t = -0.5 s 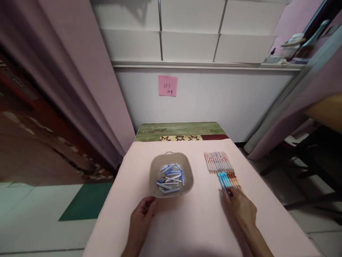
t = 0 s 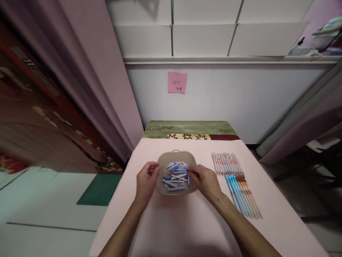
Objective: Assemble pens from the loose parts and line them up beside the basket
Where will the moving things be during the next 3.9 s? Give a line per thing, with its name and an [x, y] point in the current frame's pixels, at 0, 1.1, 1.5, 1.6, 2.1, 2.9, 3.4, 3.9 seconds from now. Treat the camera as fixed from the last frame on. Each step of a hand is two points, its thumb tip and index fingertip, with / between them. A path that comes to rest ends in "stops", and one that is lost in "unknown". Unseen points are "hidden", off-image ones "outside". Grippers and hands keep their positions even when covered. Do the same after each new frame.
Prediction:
pale blue pen barrel: hidden hidden [174, 161] [171, 161] [162, 170] [159, 175] [165, 176] hidden
thin white pen refill: hidden hidden hidden hidden hidden [178, 167] [188, 170] [183, 177]
right hand: [191, 173]/[189, 174] [210, 186]/[207, 186] [203, 180]/[200, 180] [198, 176]/[195, 176] [182, 169]/[181, 170] [181, 169]/[181, 169] [190, 171]/[185, 169] [190, 175]/[183, 174]

